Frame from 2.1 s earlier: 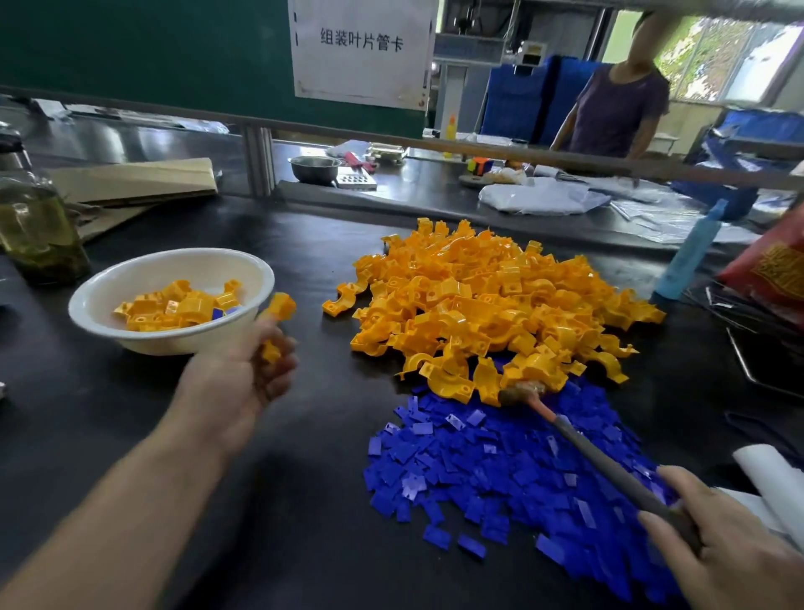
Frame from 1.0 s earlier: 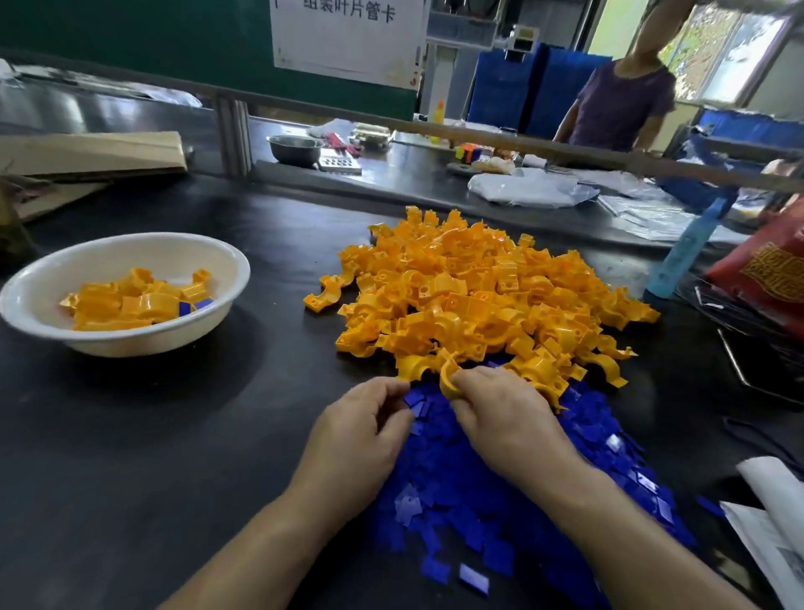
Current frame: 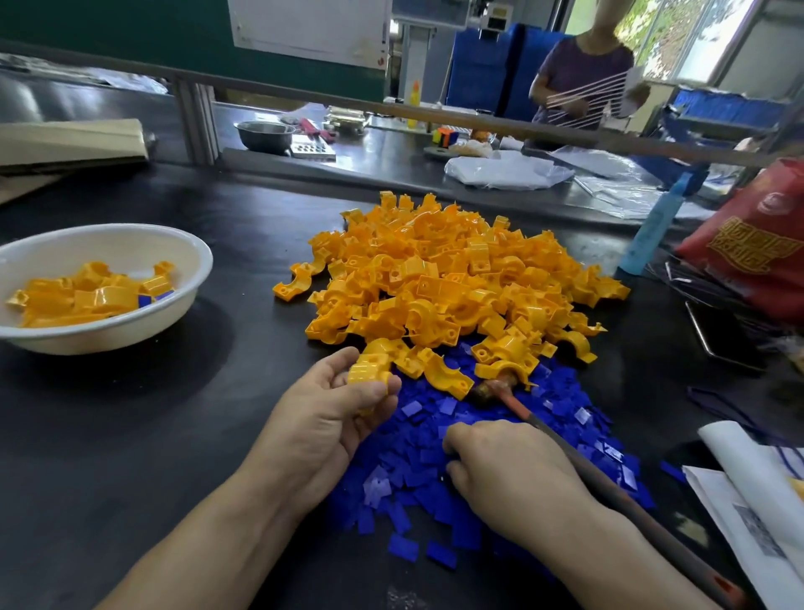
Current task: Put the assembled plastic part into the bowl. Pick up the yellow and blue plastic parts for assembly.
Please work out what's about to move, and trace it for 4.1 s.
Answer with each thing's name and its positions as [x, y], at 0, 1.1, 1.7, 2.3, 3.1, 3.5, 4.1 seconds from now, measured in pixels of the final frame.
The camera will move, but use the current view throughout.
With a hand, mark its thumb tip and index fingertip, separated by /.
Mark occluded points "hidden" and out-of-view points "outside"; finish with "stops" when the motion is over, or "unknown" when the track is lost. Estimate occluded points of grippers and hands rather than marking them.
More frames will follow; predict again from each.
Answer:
yellow plastic clamp: [371, 375] [381, 382] [405, 392] [424, 420] [429, 442] [428, 445] [421, 451]
small blue plastic plate: hidden hidden [450, 442] [434, 398] [431, 401] [435, 403] hidden
left hand: [385, 390]/[360, 343] [379, 384]/[386, 345] [407, 397]/[410, 369] [438, 419]/[437, 385] [421, 403]/[440, 403] [427, 402]/[440, 405] [425, 397]/[435, 411]
right hand: [445, 451]/[446, 449] [444, 416]/[444, 418] [444, 407]/[433, 409] [440, 399]/[433, 397] [446, 409]/[433, 387] [446, 406]/[428, 389] [434, 404]/[420, 400]

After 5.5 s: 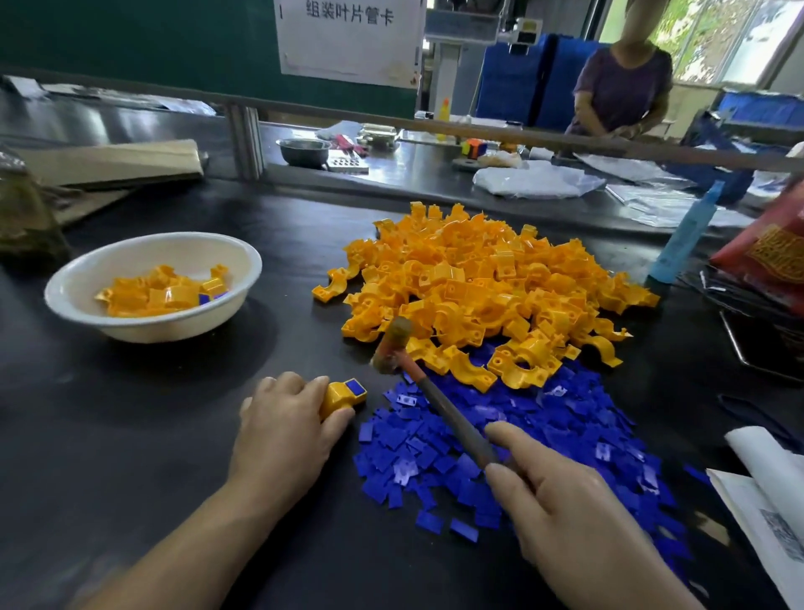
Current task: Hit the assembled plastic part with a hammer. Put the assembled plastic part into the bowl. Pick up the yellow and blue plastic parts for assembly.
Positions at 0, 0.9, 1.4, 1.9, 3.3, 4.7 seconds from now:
small hammer: [462, 428] [427, 422] [533, 441] [551, 436] stops
yellow plastic clamp: [339, 396] [339, 396] [308, 342] [224, 276] hidden hidden
yellow plastic clamp: hidden hidden hidden hidden [400, 380] [452, 414]
left hand: [352, 400]/[329, 373] [349, 398]/[327, 373] [312, 338]/[310, 361] [229, 259]/[266, 278] [410, 376]/[410, 352] [458, 401]/[464, 375]
right hand: [483, 454]/[467, 422] [450, 441]/[441, 413] [576, 527]/[574, 452] [550, 402]/[553, 359] [480, 482]/[489, 440] [465, 389]/[459, 380]

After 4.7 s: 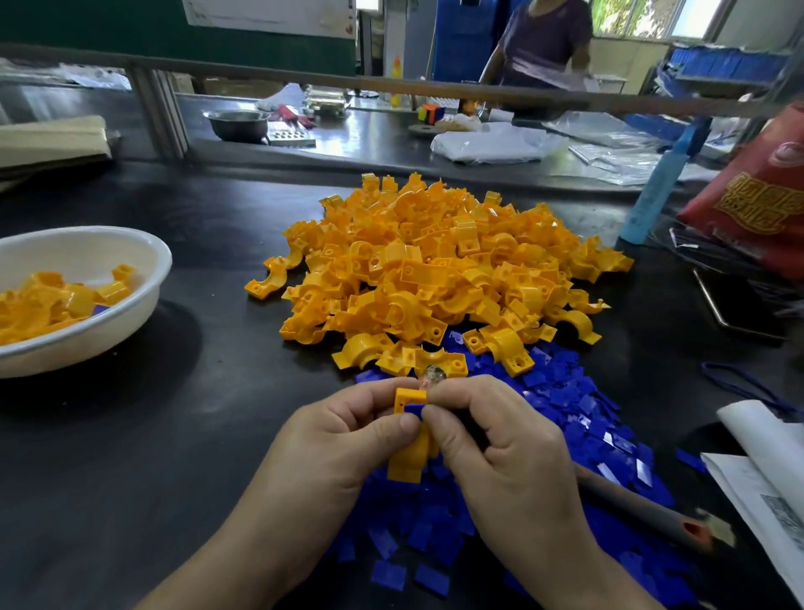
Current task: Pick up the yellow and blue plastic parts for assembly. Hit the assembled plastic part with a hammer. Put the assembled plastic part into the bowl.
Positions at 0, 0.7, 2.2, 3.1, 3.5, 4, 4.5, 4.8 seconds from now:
small hammer: [590, 483] [590, 483] [455, 456] [357, 487] [334, 487] [474, 455] [488, 460] [488, 460]
yellow plastic clamp: [410, 438] [411, 451] [252, 444] [249, 439] [252, 441] [225, 407] hidden hidden
small blue plastic plate: [413, 410] [414, 410] [270, 427] [265, 424] [270, 428] [241, 391] hidden hidden
left hand: [415, 422]/[423, 384] [403, 416]/[431, 394] [278, 445]/[242, 405] [267, 438]/[242, 411] [268, 438]/[244, 413] [234, 400]/[222, 413] [1, 227]/[90, 254] [243, 321]/[271, 331]
right hand: [423, 407]/[415, 396] [419, 413]/[403, 393] [468, 485]/[453, 511] [374, 496]/[358, 433] [352, 498]/[340, 436] [486, 475]/[484, 401] [465, 377]/[476, 316] [462, 378]/[449, 327]

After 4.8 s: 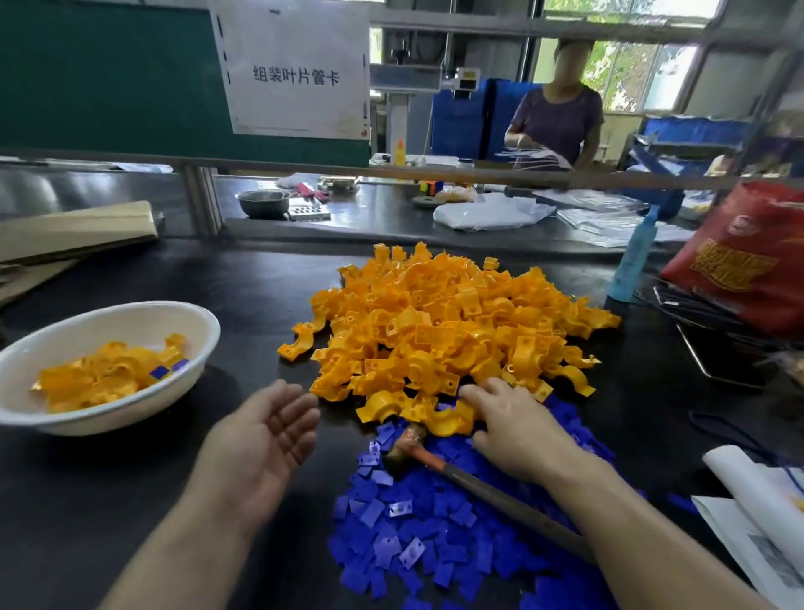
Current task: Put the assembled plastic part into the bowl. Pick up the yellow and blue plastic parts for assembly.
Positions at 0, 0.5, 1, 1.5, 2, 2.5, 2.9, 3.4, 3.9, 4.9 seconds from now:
yellow plastic clamp: [487, 375] [473, 409] [493, 419] [452, 430] [393, 443] [389, 444] [394, 439] [414, 442] [416, 448] [417, 480]
small blue plastic plate: hidden hidden hidden hidden hidden hidden [440, 448] [440, 439] [440, 430] [424, 449]
left hand: [288, 382]/[310, 390] [381, 432]/[395, 422] [407, 448]/[422, 436] [402, 427]/[427, 449] [374, 421]/[396, 409] [366, 432]/[376, 420] [394, 476]/[403, 425] [409, 484]/[414, 451] [419, 493]/[421, 459] [421, 454]/[425, 431]
right hand: [471, 429]/[457, 383] [450, 428]/[469, 424] [501, 427]/[490, 387] [441, 439]/[436, 414] [417, 486]/[416, 436] [421, 488]/[417, 489] [442, 438]/[434, 426] [442, 441]/[435, 425] [446, 439]/[439, 418] [427, 451]/[423, 426]

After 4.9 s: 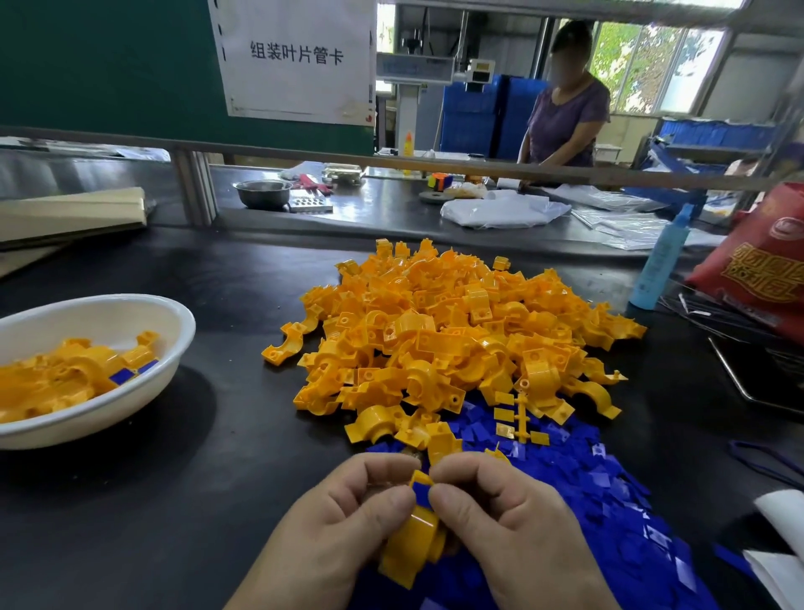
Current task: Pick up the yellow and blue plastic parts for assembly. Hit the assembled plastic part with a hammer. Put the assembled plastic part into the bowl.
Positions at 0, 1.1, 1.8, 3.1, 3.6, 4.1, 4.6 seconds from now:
small hammer: [520, 565] [520, 565] [532, 572] [450, 604] outside stops
yellow plastic clamp: [412, 538] [305, 504] [253, 551] [250, 542] [128, 351] [64, 377] hidden
small blue plastic plate: [422, 494] [319, 463] [272, 521] [273, 518] hidden hidden hidden
yellow plastic clamp: [499, 469] [499, 469] [499, 469] [499, 469] [499, 469] [489, 443] [384, 462]
left hand: [418, 504]/[424, 467] [309, 455]/[314, 455] [294, 563]/[255, 500] [273, 533]/[247, 496] [110, 335]/[154, 355] [244, 391]/[262, 399] [376, 463]/[387, 438]
right hand: [426, 494]/[422, 466] [474, 481]/[467, 437] [543, 583]/[536, 592] outside/[457, 599] [518, 539]/[517, 465] [459, 474]/[463, 445] [449, 459]/[435, 476]

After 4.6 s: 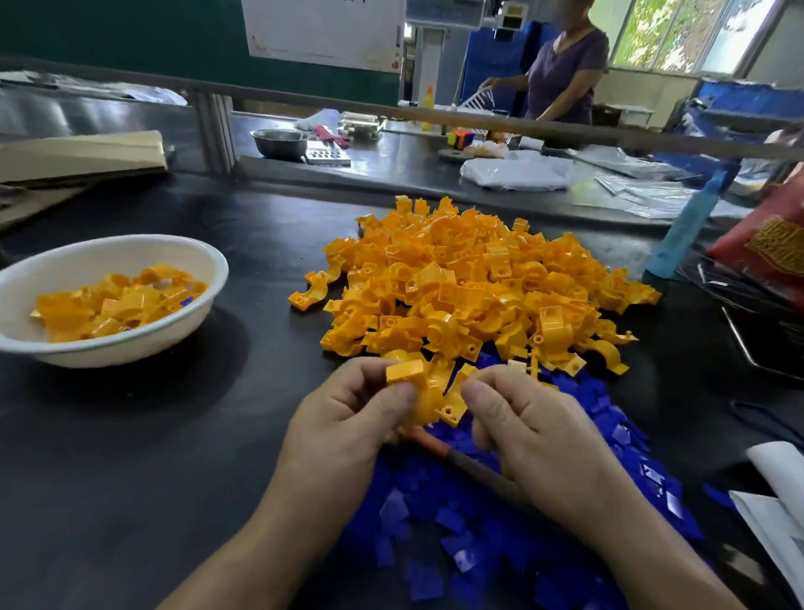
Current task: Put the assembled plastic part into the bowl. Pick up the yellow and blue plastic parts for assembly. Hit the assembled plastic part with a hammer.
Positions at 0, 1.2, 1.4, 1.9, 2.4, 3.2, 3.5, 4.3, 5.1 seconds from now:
small hammer: [490, 479] [490, 479] [490, 479] [490, 479] [490, 479] [490, 479] [514, 497] [439, 460] [408, 464]
yellow plastic clamp: [417, 387] [425, 430] [433, 437] [436, 446] [437, 464] [328, 430] [306, 436] [313, 427] [315, 427]
small blue plastic plate: hidden [456, 410] [444, 416] [444, 413] [441, 423] [344, 405] [321, 417] [325, 416] [328, 415]
left hand: [411, 388]/[418, 370] [442, 432]/[429, 385] [448, 435]/[441, 390] [436, 419]/[443, 399] [435, 425]/[450, 416] [332, 383]/[345, 394] [316, 405]/[292, 399] [321, 438]/[296, 402] [320, 438]/[297, 406]
right hand: [477, 386]/[459, 405] [459, 416]/[446, 402] [453, 415]/[438, 410] [460, 417]/[439, 395] [448, 420]/[438, 411] [496, 426]/[489, 394] [525, 504]/[522, 472] [440, 491]/[429, 417] [414, 474]/[394, 428]

